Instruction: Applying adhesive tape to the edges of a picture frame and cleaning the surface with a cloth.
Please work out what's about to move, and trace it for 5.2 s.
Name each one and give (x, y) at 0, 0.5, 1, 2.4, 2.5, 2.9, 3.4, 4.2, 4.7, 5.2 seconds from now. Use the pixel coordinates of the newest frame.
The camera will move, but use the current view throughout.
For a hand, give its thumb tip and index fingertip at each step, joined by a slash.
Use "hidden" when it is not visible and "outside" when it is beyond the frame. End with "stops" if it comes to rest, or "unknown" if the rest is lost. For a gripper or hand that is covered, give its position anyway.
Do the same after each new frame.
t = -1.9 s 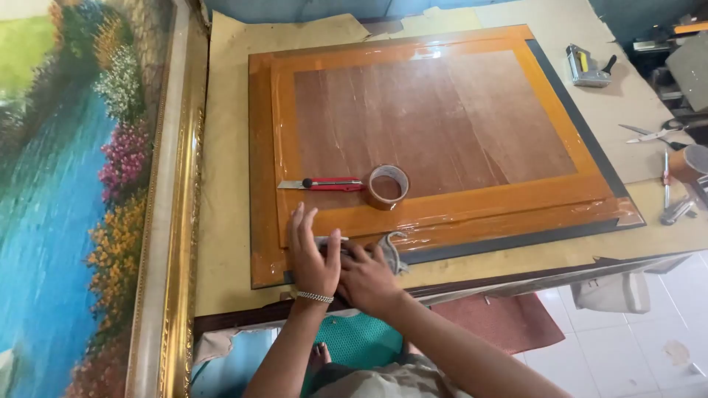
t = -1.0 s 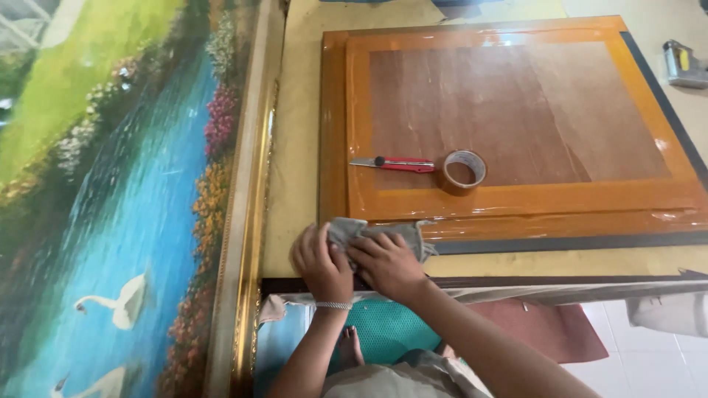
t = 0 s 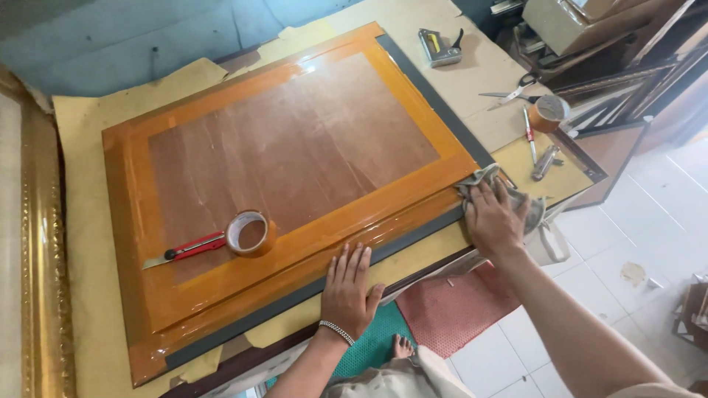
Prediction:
grey cloth: (500, 195) (505, 185) (501, 185) (422, 234) (389, 247) (428, 219) (241, 308) (186, 330) (362, 249) (386, 163)
left hand: (383, 283)/(369, 249) (459, 242)/(454, 206) (469, 257)/(461, 206) (374, 275)/(364, 244) (356, 282)/(347, 253) (267, 322)/(252, 296) (175, 382)/(132, 368) outside/(116, 384) (234, 341)/(221, 317) (260, 250)/(260, 236)
right hand: (466, 201)/(470, 185) (483, 198)/(484, 176) (480, 193)/(486, 178) (392, 245)/(386, 229) (357, 264)/(350, 250) (395, 235)/(391, 224) (184, 358)/(169, 335) (138, 387)/(103, 375) (333, 285)/(322, 280) (361, 183)/(361, 183)

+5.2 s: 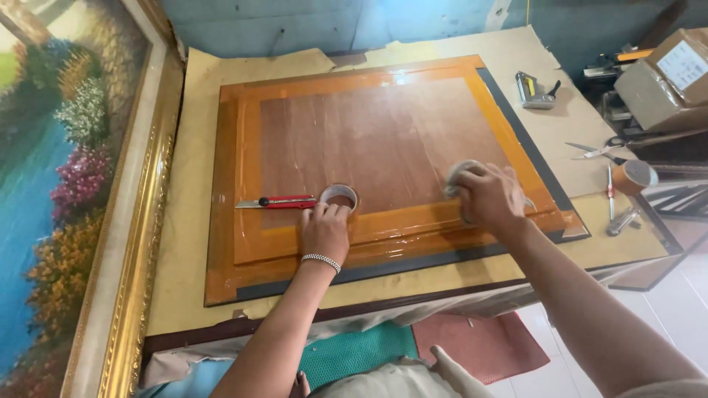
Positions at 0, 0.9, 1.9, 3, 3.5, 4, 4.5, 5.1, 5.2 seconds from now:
grey cloth: (470, 182) (404, 158) stops
brown tape roll: (338, 200) (371, 198) (500, 233) (502, 238) (501, 239) (501, 238) (499, 235) (451, 240) (443, 241)
left hand: (343, 225)/(347, 213) (371, 217)/(371, 206) (512, 249)/(502, 227) (515, 250)/(499, 232) (513, 249)/(496, 232) stops
right hand: (457, 190)/(457, 190) (388, 193)/(388, 186) (590, 223)/(599, 211) (591, 229)/(604, 215) (587, 230)/(600, 216) (590, 223)/(593, 220) (515, 268)/(513, 231) (498, 263)/(505, 231) (501, 260)/(507, 228)

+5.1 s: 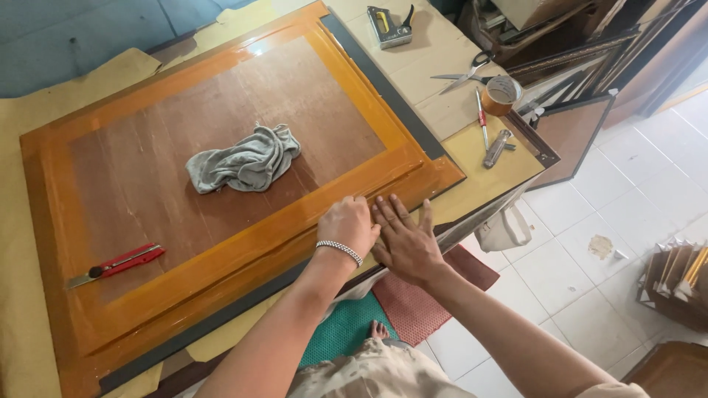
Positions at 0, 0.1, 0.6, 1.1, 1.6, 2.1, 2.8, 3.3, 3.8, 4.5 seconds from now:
brown tape roll: (308, 244) (298, 249) (245, 277) outside outside outside outside outside outside outside
left hand: (376, 228)/(360, 213) (372, 229)/(354, 214) (237, 304)/(245, 260) outside outside outside/(0, 396) outside outside outside (31, 394)/(18, 393)
right hand: (373, 244)/(370, 208) (374, 240)/(372, 204) (380, 247)/(376, 201) (262, 281)/(246, 241) (120, 371)/(86, 342) (119, 384)/(90, 356) outside/(69, 374) outside/(83, 372) outside/(85, 373) outside

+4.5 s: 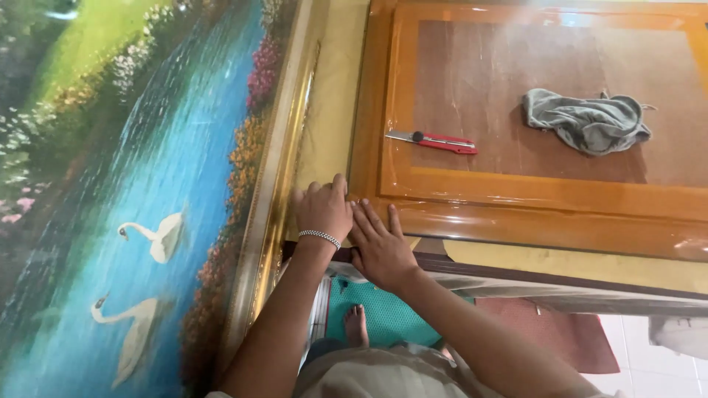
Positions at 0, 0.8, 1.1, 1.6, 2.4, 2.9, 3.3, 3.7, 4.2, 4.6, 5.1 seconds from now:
left hand: (348, 204)/(343, 196) (473, 265)/(494, 223) (563, 294)/(585, 245) (640, 300)/(671, 249) (492, 288)/(507, 235) (426, 282)/(422, 231) (410, 281)/(405, 232) (383, 273)/(375, 231) (380, 275)/(373, 232) (378, 275)/(373, 231) (351, 269)/(341, 238)
right hand: (355, 254)/(346, 215) (482, 263)/(497, 225) (674, 262)/(707, 241) outside (533, 253)/(529, 231) (575, 251)/(572, 236) (414, 240)/(409, 225) (511, 246)/(509, 232) (379, 233)/(375, 219) (429, 240)/(424, 224) (362, 228)/(356, 206)

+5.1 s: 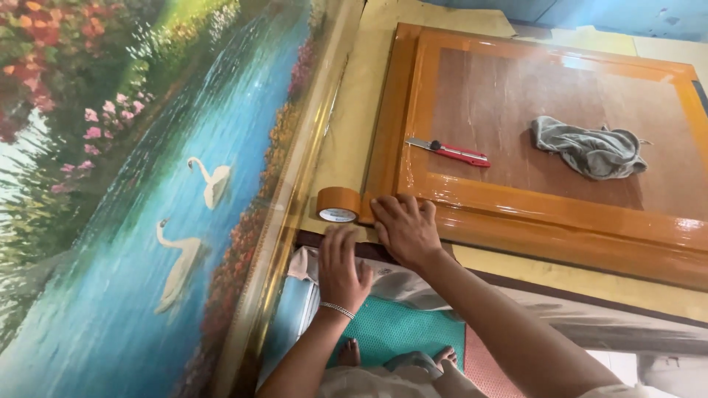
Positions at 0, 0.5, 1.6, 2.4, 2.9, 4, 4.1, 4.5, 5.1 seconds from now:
grey cloth: (589, 148) (589, 148) (589, 148) (589, 148) (589, 148) (672, 199) (705, 238) (562, 248) (496, 239)
brown tape roll: (338, 205) (338, 199) (338, 201) (344, 199) (343, 194) (533, 165) (539, 166) stops
red utility knife: (451, 153) (451, 153) (445, 157) (373, 230) (409, 247) (481, 164) stops
left hand: (363, 263)/(358, 230) (364, 208)/(313, 193) (364, 210)/(323, 194) (370, 210)/(326, 191) (365, 195)/(326, 178) (548, 191)/(537, 173) (550, 191)/(547, 169) (412, 209)/(392, 187) (374, 223)/(362, 210)
right hand: (378, 225)/(373, 204) (367, 232)/(366, 218) (440, 174)/(457, 170) (370, 240)/(370, 213) (412, 241)/(406, 234) (676, 218)/(682, 206) (707, 257)/outside (512, 255)/(508, 240) (448, 243)/(444, 229)

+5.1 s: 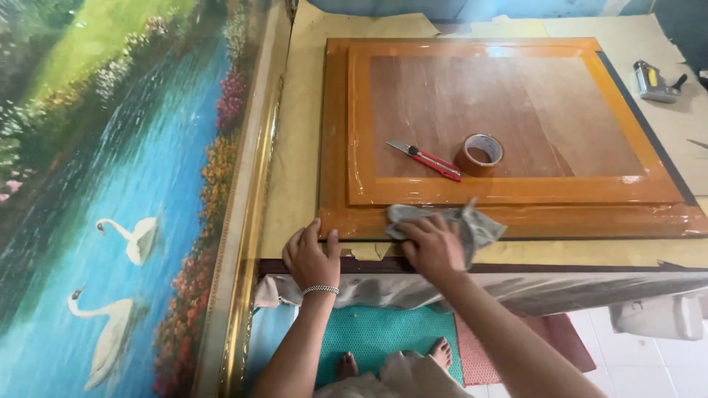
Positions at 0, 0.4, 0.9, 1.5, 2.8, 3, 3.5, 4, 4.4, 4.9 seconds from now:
grey cloth: (451, 228) (520, 230) (411, 221) (413, 227) (666, 232) outside outside outside outside outside
left hand: (334, 234)/(319, 225) (334, 232)/(318, 222) (332, 232)/(317, 221) (324, 249)/(315, 231) (490, 254)/(502, 226) (521, 253)/(536, 226) (609, 259)/(627, 227) (659, 262)/(678, 225) (648, 261)/(671, 226) (572, 219)/(580, 214)
right hand: (407, 240)/(401, 228) (482, 248)/(473, 222) (370, 250)/(359, 224) (379, 254)/(366, 222) (573, 229)/(566, 221) (668, 228)/(659, 227) (701, 238)/(690, 222) outside (696, 250)/(688, 221) (693, 142)/(681, 122)

